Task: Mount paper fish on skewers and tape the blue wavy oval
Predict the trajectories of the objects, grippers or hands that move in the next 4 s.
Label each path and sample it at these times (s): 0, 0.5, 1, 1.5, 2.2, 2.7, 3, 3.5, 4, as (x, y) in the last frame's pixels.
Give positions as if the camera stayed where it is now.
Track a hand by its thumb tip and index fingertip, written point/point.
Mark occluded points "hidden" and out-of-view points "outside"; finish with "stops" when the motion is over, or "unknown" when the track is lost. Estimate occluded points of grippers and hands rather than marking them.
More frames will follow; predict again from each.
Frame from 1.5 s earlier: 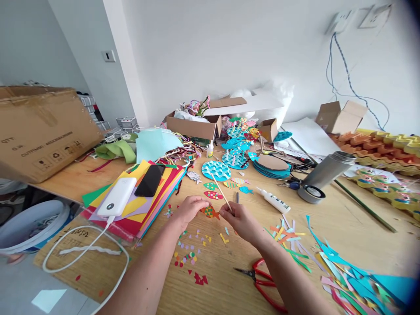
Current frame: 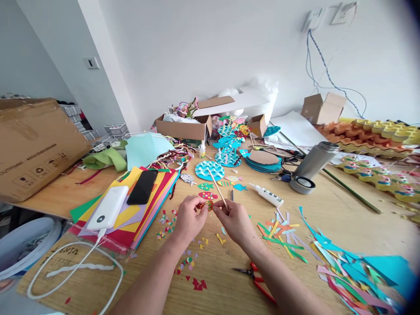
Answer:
wooden skewer: (218, 189) (219, 189) (219, 189) (219, 189) (224, 188) (201, 237) (200, 242) stops
right hand: (214, 206)/(213, 212) (214, 206)/(214, 212) (216, 207)/(215, 213) (216, 207)/(215, 212) (215, 205)/(215, 212) (218, 216)/(213, 215) (214, 218)/(210, 214) stops

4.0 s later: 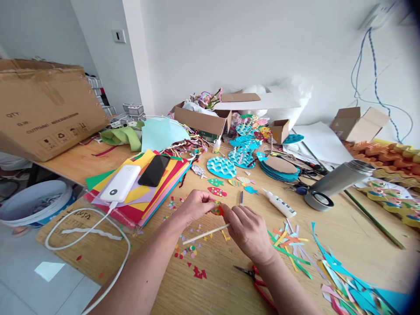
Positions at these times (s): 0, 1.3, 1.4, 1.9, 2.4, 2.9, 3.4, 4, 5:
wooden skewer: (208, 233) (207, 230) (207, 230) (206, 230) (206, 229) (238, 189) stops
orange dotted paper fish: (217, 209) (216, 209) (216, 209) (215, 209) (215, 209) (219, 210) (221, 211) (224, 216) (222, 216)
left hand: (220, 205)/(220, 209) (219, 204)/(218, 211) (219, 204)/(218, 210) (218, 204)/(217, 211) (217, 204)/(215, 210) (220, 205)/(219, 208) (223, 208)/(221, 211) (223, 214)/(219, 217) (223, 216)/(218, 220)
right hand: (226, 214)/(222, 210) (224, 214)/(219, 210) (224, 214)/(219, 210) (223, 214)/(219, 209) (224, 214)/(218, 208) (226, 202)/(228, 214) (222, 209)/(226, 216) (226, 207)/(228, 214) (226, 211)/(225, 217)

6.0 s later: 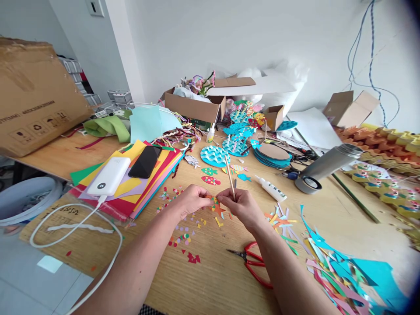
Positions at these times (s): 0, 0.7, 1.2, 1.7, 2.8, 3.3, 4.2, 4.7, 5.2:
wooden skewer: (230, 179) (228, 178) (235, 175) (236, 176) (226, 181) (219, 186) (240, 174) (266, 180) (286, 191)
orange dotted paper fish: (215, 203) (215, 203) (209, 192) (209, 195) (210, 193) (211, 192) (211, 191) (206, 196) (204, 202)
left hand: (215, 203)/(211, 207) (215, 203)/(210, 206) (209, 191)/(205, 195) (208, 192)/(205, 195) (211, 192)/(210, 195) (213, 193)/(212, 194) (209, 190)/(206, 192) (206, 194)/(204, 198) (205, 190)/(198, 202)
right hand: (217, 198)/(218, 203) (217, 198)/(217, 202) (222, 194)/(224, 200) (224, 193)/(226, 199) (215, 194)/(215, 200) (216, 195)/(217, 197) (224, 185)/(223, 192) (246, 177)/(230, 185) (244, 172)/(235, 177)

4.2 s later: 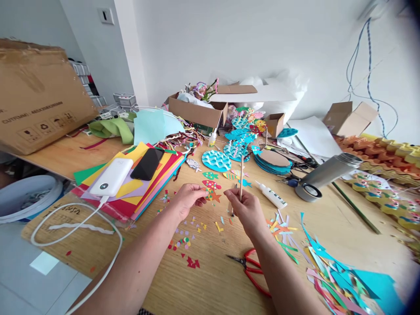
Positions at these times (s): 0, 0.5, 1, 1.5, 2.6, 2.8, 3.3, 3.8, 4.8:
wooden skewer: (241, 179) (267, 186) (287, 197) (280, 193) (263, 197) (260, 198) (244, 208) (231, 217) (233, 216)
orange dotted paper fish: (212, 195) (207, 199) (205, 206) stops
white glue bottle: (272, 196) (272, 196) (272, 196) hidden (224, 183) (220, 182) (221, 181) (213, 185) (215, 185)
left hand: (210, 194)/(207, 196) (207, 198)/(205, 201) (206, 193)/(199, 206) (200, 192)/(199, 199) (216, 192)/(211, 185) (215, 190)/(211, 184) (200, 195)/(202, 195) (198, 199)/(201, 202) (198, 200)/(201, 203)
right hand: (225, 189)/(224, 197) (247, 182)/(231, 190) (245, 177)/(237, 182) (256, 174)/(252, 180) (224, 189)/(225, 179) (223, 184)/(223, 175) (220, 182)/(222, 175) (209, 191)/(211, 183) (212, 189)/(214, 181)

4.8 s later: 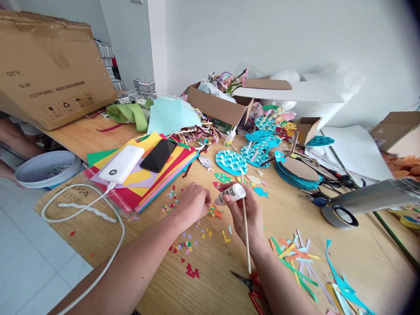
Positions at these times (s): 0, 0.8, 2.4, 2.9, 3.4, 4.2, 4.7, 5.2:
wooden skewer: (246, 232) (247, 232) (287, 204) (282, 239) (293, 268) (282, 254) (265, 268) (266, 214)
white glue bottle: (232, 194) (232, 196) (276, 207) (279, 209) (282, 211) stops
left hand: (206, 202)/(208, 206) (206, 202)/(209, 207) (207, 203)/(210, 207) (207, 201)/(209, 200) (203, 203)/(210, 204) (205, 199)/(210, 195) (207, 192)/(211, 188) (204, 169)/(201, 174)
right hand: (225, 196)/(228, 187) (224, 196)/(229, 189) (269, 192)/(277, 197) (259, 202)/(260, 199) (237, 225)/(223, 211) (231, 252)/(227, 268) (215, 256)/(210, 265) (230, 218)/(225, 234)

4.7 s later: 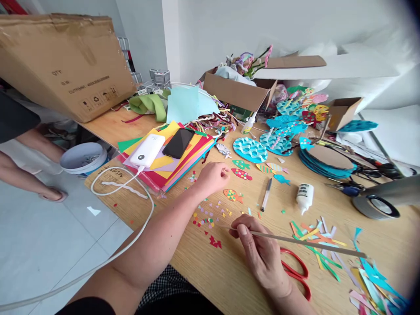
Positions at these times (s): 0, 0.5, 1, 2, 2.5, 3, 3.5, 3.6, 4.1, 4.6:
wooden skewer: (289, 240) (292, 192) (241, 196) (270, 189) (286, 181) (278, 184) (274, 184) stops
left hand: (226, 176)/(230, 173) (225, 153)/(222, 158) (220, 148)/(219, 153) (221, 151)/(221, 155) (225, 181)/(231, 180) (227, 189)/(233, 189) (227, 189)/(234, 191) (227, 190)/(234, 191) (226, 189)/(231, 193) (226, 190)/(230, 193)
right hand: (239, 229)/(234, 236) (253, 196)/(248, 212) (211, 205)/(207, 212) (234, 195)/(230, 208) (253, 182)/(251, 195) (250, 184)/(249, 200) stops

